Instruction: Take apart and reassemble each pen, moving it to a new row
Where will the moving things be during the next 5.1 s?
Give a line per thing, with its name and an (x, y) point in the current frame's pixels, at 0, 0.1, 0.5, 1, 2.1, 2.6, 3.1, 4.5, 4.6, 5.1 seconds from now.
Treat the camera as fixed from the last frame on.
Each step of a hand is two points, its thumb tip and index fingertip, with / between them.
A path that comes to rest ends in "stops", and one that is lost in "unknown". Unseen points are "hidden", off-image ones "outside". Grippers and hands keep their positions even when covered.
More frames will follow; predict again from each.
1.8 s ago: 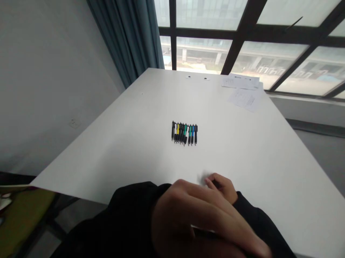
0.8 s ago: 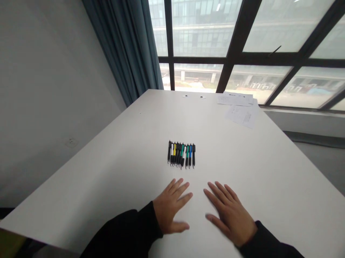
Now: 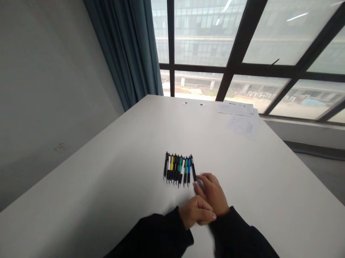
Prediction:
black pen barrel: (194, 169) (196, 168) (202, 164) (197, 163) (201, 164) (201, 165) (202, 166) (197, 169) stops
left hand: (218, 219)/(200, 220) (217, 216)/(200, 219) (204, 186)/(199, 192) (183, 160)/(184, 158) (183, 162)/(184, 159) (183, 162)/(184, 162) (183, 161)/(183, 164) (182, 160)/(177, 172) (181, 159)/(177, 172) (200, 173)/(196, 182)
right hand: (197, 184)/(196, 177) (200, 181)/(199, 178) (212, 174)/(212, 176) (214, 166)/(213, 163) (220, 169)/(221, 167) (221, 170)/(221, 172) (221, 170)/(222, 175) (216, 167)/(217, 177) (216, 166)/(217, 177) (215, 174)/(216, 184)

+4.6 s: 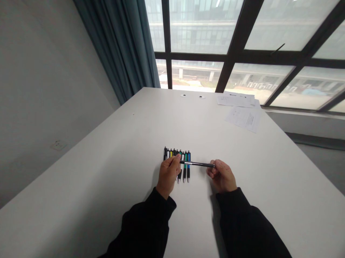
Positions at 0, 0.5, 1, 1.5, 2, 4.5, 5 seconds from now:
black pen barrel: (196, 164) (196, 164) (204, 179) (203, 180) (201, 182) (197, 178) (198, 177)
left hand: (179, 155)/(175, 168) (199, 169)/(195, 178) (224, 172)/(220, 187) (221, 174)/(218, 189) (221, 176)/(214, 189) unknown
right hand: (216, 161)/(217, 172) (215, 169)/(216, 179) (227, 176)/(224, 195) (226, 178)/(225, 193) (221, 179)/(223, 194) (216, 185)/(216, 182) (217, 183)/(218, 180)

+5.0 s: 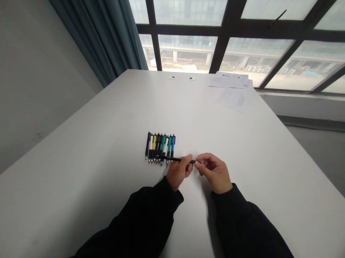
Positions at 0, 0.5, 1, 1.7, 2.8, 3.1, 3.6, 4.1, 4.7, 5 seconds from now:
black pen barrel: (177, 159) (177, 157) (176, 157) (176, 157) (169, 154) (170, 154) (171, 154) stops
silver pen tip cone: hidden (199, 161) (192, 171) stops
left hand: (191, 154)/(187, 171) (190, 152)/(187, 170) (187, 150)/(186, 168) (188, 150)/(187, 168) (186, 153)/(185, 160) (186, 152)/(187, 161) (187, 153)/(188, 161) (186, 152)/(188, 161) (187, 152)/(189, 161) (191, 154)/(193, 162)
right hand: (195, 164)/(198, 161) (197, 163)/(201, 160) (195, 172)/(193, 172) (196, 166)/(196, 158) (199, 165)/(202, 169) (194, 173)/(199, 178) (195, 172)/(196, 174) (196, 171)/(198, 174) (201, 164)/(201, 164) (202, 163)/(202, 162)

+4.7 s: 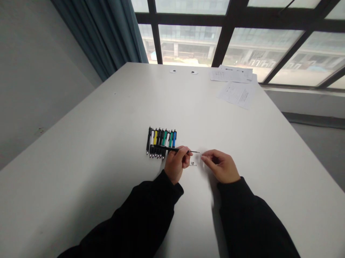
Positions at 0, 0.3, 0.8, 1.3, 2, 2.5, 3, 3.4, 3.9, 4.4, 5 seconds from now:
black pen barrel: (171, 149) (174, 149) (170, 149) (166, 148) (167, 148) (167, 148) (167, 148) (176, 152) (182, 157) (189, 154) (189, 168)
thin ink refill: (196, 152) (198, 153) (202, 152) (193, 168) (193, 168) (193, 167) (193, 166) (194, 169) stops
left hand: (188, 147)/(190, 156) (192, 148)/(194, 157) (188, 146)/(190, 156) (180, 143)/(183, 152) (182, 143)/(185, 152) (182, 142)/(185, 152) (182, 142)/(185, 152) (193, 150)/(197, 161) (203, 160)/(200, 173) (188, 151)/(192, 160) (185, 169)/(182, 168)
right hand: (202, 158)/(202, 159) (203, 157)/(203, 156) (213, 154)/(214, 156) (207, 169)/(211, 172) (206, 169)/(204, 170) (207, 168)/(206, 170) (206, 168)/(206, 170) (204, 163)/(203, 157) (205, 163)/(202, 159) (209, 160)/(209, 156) (208, 170)/(210, 168)

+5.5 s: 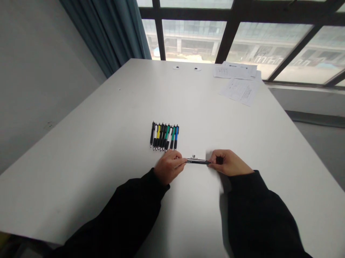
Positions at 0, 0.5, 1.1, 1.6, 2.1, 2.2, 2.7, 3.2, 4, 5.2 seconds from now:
black pen barrel: (194, 161) (194, 160) (194, 160) (195, 161) (195, 164) (197, 169) (205, 180) (200, 186) (198, 182) (198, 181)
thin ink refill: (196, 159) (196, 159) (196, 159) (196, 159) (196, 159) (196, 159) (196, 159) (192, 160) (202, 140) (207, 155)
left hand: (185, 162)/(188, 161) (183, 160)/(186, 160) (182, 159)/(185, 159) (176, 154)/(170, 165) (175, 151)/(175, 159) (179, 153)/(181, 161) (211, 182)/(213, 179) (207, 189)/(206, 183) (204, 187)/(205, 182) (206, 185)/(206, 180)
right hand: (211, 165)/(213, 166) (212, 164)/(212, 163) (211, 163)/(211, 162) (210, 156)/(217, 159) (211, 163)/(212, 162) (212, 163)/(212, 161) (207, 162)/(205, 160) (201, 163)/(200, 163) (212, 148)/(211, 146) (213, 151)/(211, 155)

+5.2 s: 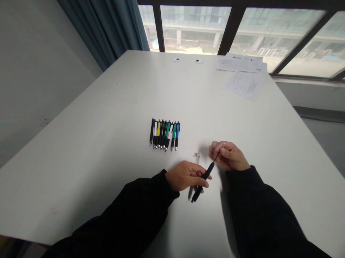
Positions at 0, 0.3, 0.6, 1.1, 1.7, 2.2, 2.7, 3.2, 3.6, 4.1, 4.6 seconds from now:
black pen barrel: (203, 182) (204, 180) (203, 180) (203, 179) (203, 179) (203, 178) (203, 174) (206, 184) (205, 183) stops
small pen spring: (196, 156) (196, 156) (196, 156) (196, 156) (196, 156) (196, 156) (196, 156) (196, 156) (199, 157) (218, 153) (219, 159)
left hand: (212, 187)/(211, 180) (211, 184)/(211, 178) (211, 184)/(210, 178) (211, 183)/(208, 177) (211, 183)/(206, 177) (211, 182)/(206, 177) (210, 176)/(208, 172) (215, 193)/(212, 185) (213, 192)/(211, 184) (212, 187)/(210, 181) (212, 187)/(210, 181)
right hand: (220, 150)/(217, 153) (214, 161)/(207, 153) (212, 158)/(212, 159) (212, 158)/(211, 159) (210, 156)/(212, 160) (211, 155)/(214, 160) (214, 156)/(209, 156) (199, 159)/(200, 156) (201, 158)/(205, 160) (223, 155)/(221, 153) (222, 154)/(223, 157)

